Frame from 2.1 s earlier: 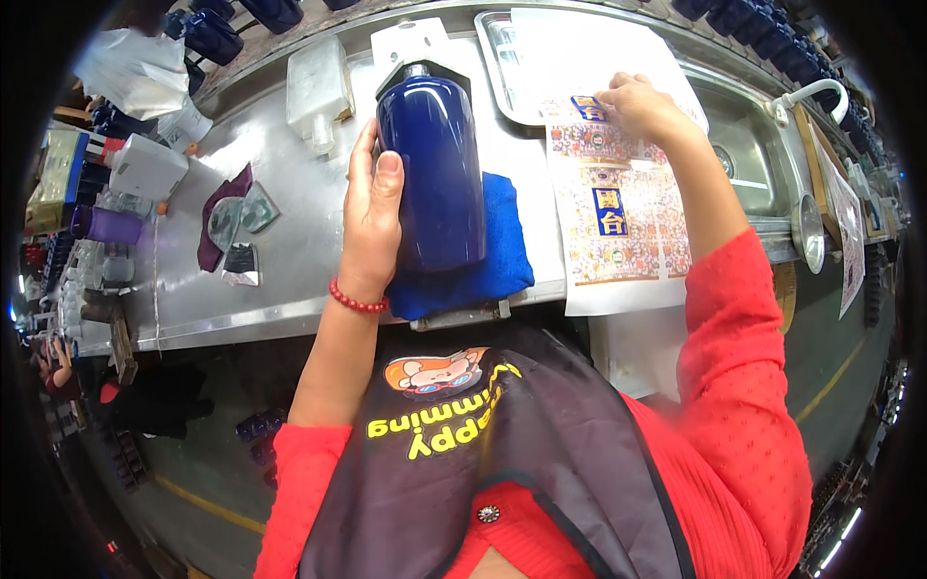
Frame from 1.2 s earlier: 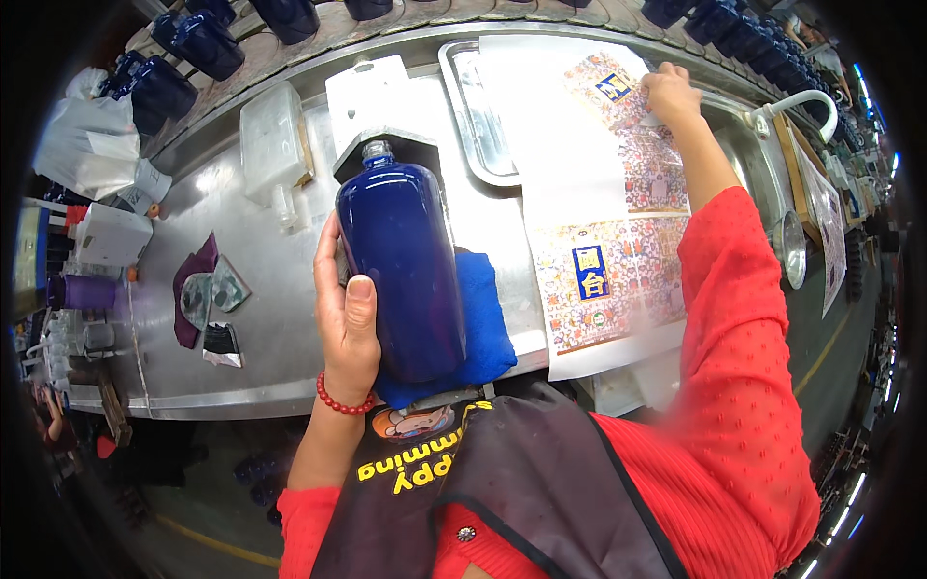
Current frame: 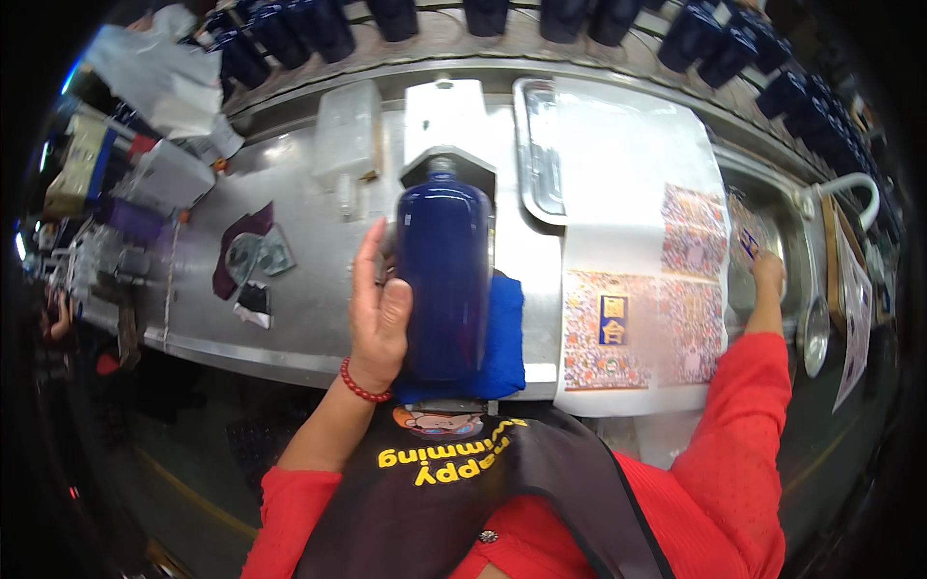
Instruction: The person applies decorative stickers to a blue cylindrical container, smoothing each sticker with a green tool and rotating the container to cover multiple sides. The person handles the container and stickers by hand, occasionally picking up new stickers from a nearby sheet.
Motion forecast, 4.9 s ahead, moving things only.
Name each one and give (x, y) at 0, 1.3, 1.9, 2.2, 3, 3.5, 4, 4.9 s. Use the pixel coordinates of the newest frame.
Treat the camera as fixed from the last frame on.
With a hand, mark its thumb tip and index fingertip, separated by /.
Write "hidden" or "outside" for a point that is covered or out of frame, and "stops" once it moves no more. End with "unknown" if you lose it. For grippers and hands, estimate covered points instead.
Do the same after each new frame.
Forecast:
ornate floral sticker with gold characters: (749, 239) (536, 306) (451, 332) (456, 287) (447, 282) stops
left hand: (400, 284)/(385, 224) (434, 377)/(351, 250) (403, 288)/(397, 274) (403, 223)/(402, 234) (437, 303)/(411, 206) (437, 343)/(406, 215) (436, 336)/(403, 208) (438, 334)/(398, 202)
right hand: (755, 249)/(764, 255) (571, 259)/(611, 251) (492, 267)/(518, 255) (492, 213)/(513, 211) (468, 287)/(486, 210) (467, 347)/(484, 225) (472, 325)/(491, 212) (471, 328)/(497, 198)

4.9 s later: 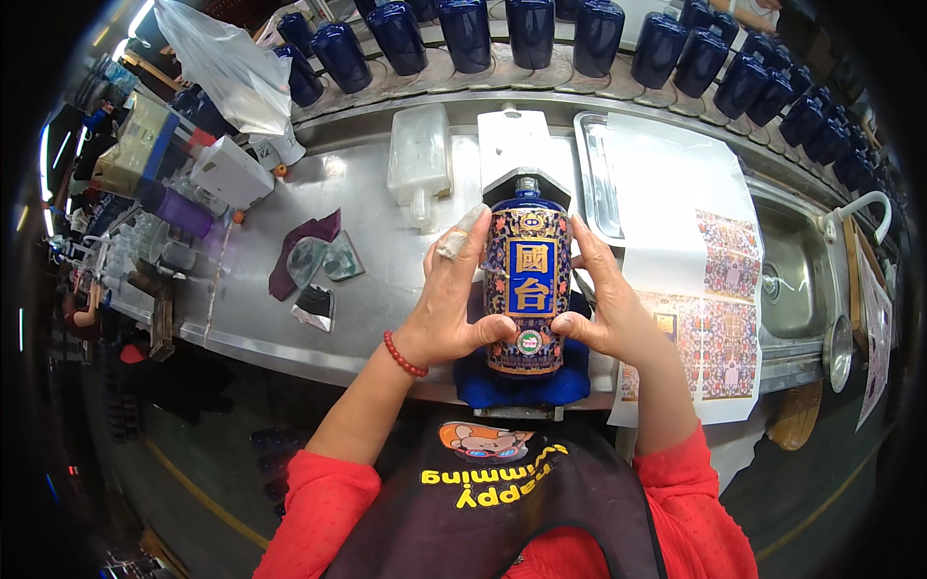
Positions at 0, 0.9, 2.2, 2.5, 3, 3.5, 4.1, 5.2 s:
left hand: (519, 338)/(483, 216) (503, 378)/(467, 273) (505, 347)/(487, 215) (507, 354)/(489, 215) unknown
right hand: (548, 333)/(571, 219) (544, 322)/(568, 220) (558, 364)/(571, 217) (559, 367)/(570, 216) (563, 368)/(572, 215) (562, 371)/(574, 217) (561, 361)/(573, 218) (612, 318)/(612, 280)

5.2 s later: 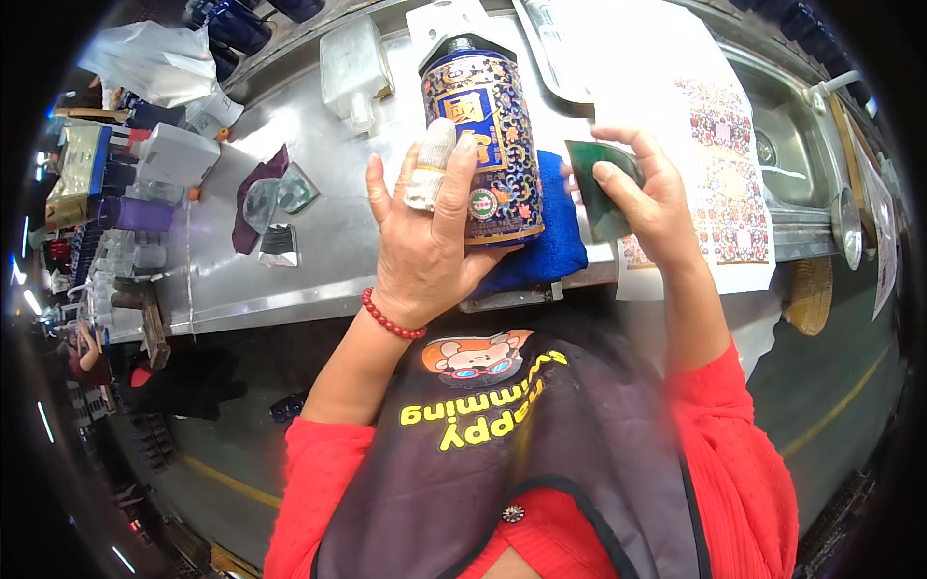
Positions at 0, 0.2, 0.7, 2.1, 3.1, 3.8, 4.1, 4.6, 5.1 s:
green scraper: (603, 188) (587, 260) (573, 269) (567, 263) (571, 265) (569, 230) (564, 230) hidden hidden
left hand: (513, 247)/(471, 146) (507, 252)/(438, 151) (503, 251)/(497, 218) (507, 230)/(498, 218) (516, 248)/(509, 227) (495, 266)/(521, 237) (488, 262)/(511, 234) (486, 257)/(467, 191) (487, 245)/(441, 137)
right hand: (594, 174)/(586, 135) (580, 236)/(579, 220) (562, 252)/(563, 236) (559, 246)/(561, 230) (565, 245)/(562, 229) (574, 266)/(539, 228) (572, 263)/(533, 225) (565, 239)/(548, 183) (535, 199)/(537, 110)

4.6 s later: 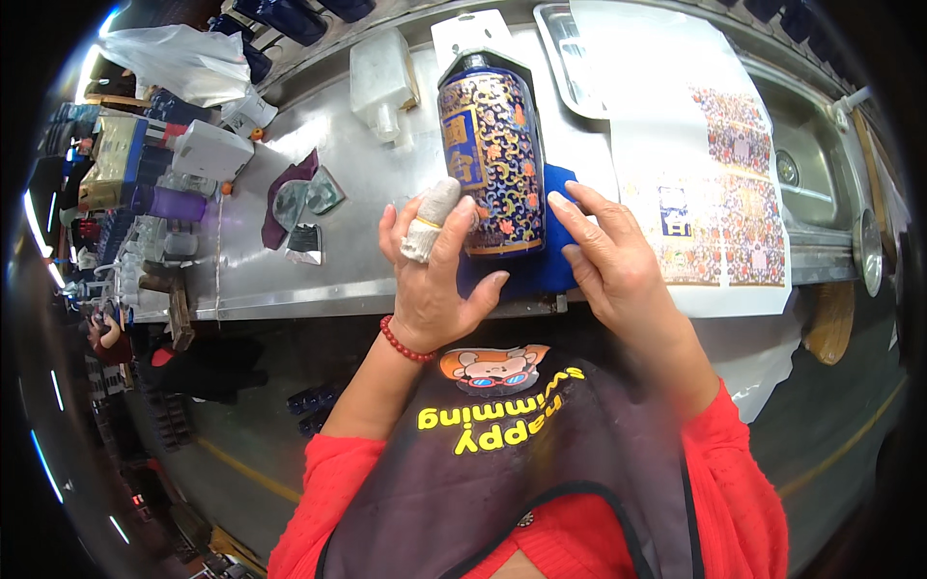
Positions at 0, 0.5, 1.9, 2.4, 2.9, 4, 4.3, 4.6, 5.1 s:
ornate floral sticker with gold characters: (484, 165) (501, 165) (499, 164) (502, 164) (503, 161) (493, 169) stops
green scraper: hidden hidden (578, 186) (603, 168) (495, 204) (568, 145) (570, 150) (494, 118) (554, 140)
left hand: (497, 267)/(478, 203) (493, 255)/(454, 150) (485, 253)/(453, 143) (505, 249)/(455, 139) (531, 274)/(447, 172) (528, 274)/(473, 164) (526, 277)/(479, 164) (537, 269)/(468, 158) (531, 275)/(452, 167)
right hand: (573, 254)/(556, 198) (545, 213)/(548, 126) (548, 254)/(543, 122) (589, 192)/(570, 133) (482, 214)/(488, 202) (574, 181)/(521, 129) (585, 189)/(533, 137) (503, 89)/(504, 67) (552, 107)/(556, 99)

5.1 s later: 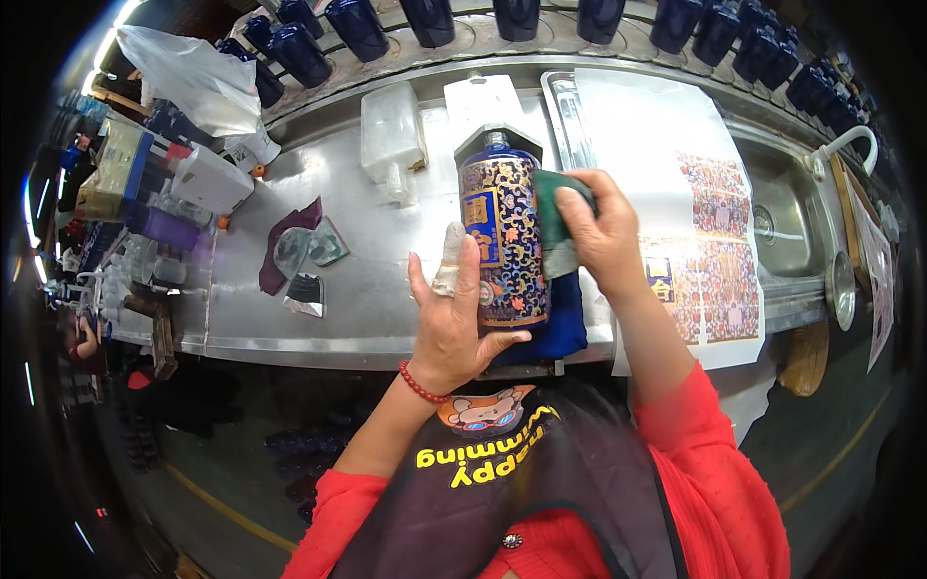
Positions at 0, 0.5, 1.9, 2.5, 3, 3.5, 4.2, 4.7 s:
green scraper: (559, 217) (584, 219) (566, 193) (576, 173) (578, 198) (543, 221) (529, 271) (598, 302)
left hand: (531, 341)/(466, 239) (529, 331)/(512, 222) (480, 190)/(493, 172) (522, 223)/(517, 157) (540, 307)/(531, 224) (537, 322)/(509, 241) (499, 327)/(461, 247) (531, 336)/(535, 275)
right hand: (560, 187)/(563, 178) (587, 191)/(587, 176) (568, 222)/(534, 170) (585, 199)/(571, 144) (576, 186)/(584, 171) (542, 198)/(546, 182) (550, 287)/(538, 278) (594, 316)/(597, 295)

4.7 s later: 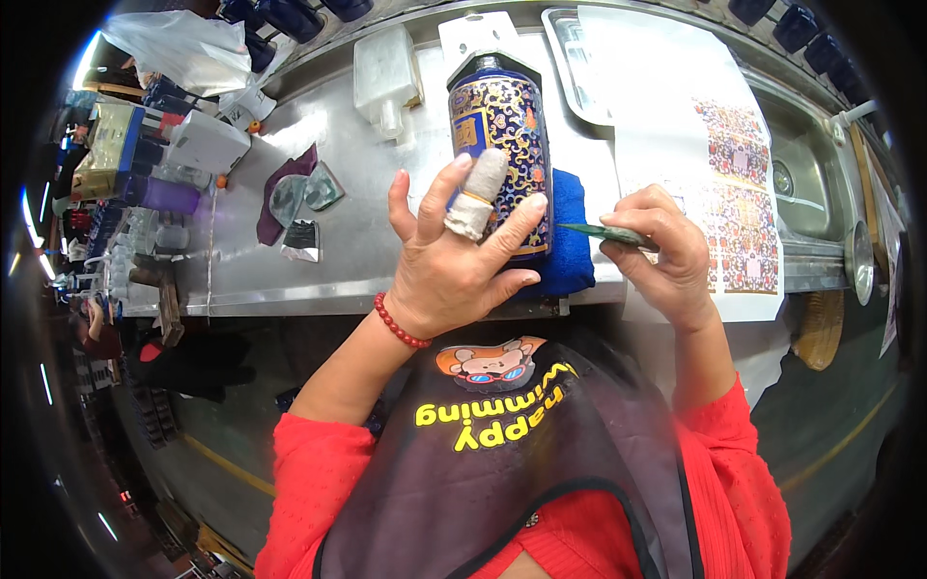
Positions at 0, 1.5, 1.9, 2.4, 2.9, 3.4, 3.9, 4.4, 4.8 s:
green scraper: (605, 234) (569, 230) (577, 222) (580, 205) (584, 188) (587, 171) (535, 323) (542, 312) (565, 266)
left hand: (534, 273)/(535, 205) (509, 274)/(515, 228) (508, 268)/(531, 228) (535, 299)/(555, 287) (504, 275)/(525, 237) (512, 263)/(447, 176) (513, 262)/(449, 168) (509, 260)/(455, 163) (506, 245)/(457, 152)
right hand: (601, 251)/(604, 226) (581, 262)/(534, 225) (580, 249)/(540, 206) (599, 230)/(565, 185) (589, 252)/(555, 207) (575, 161)/(587, 147) (549, 309)/(539, 307) (557, 316)/(551, 298) (570, 280)/(564, 252)

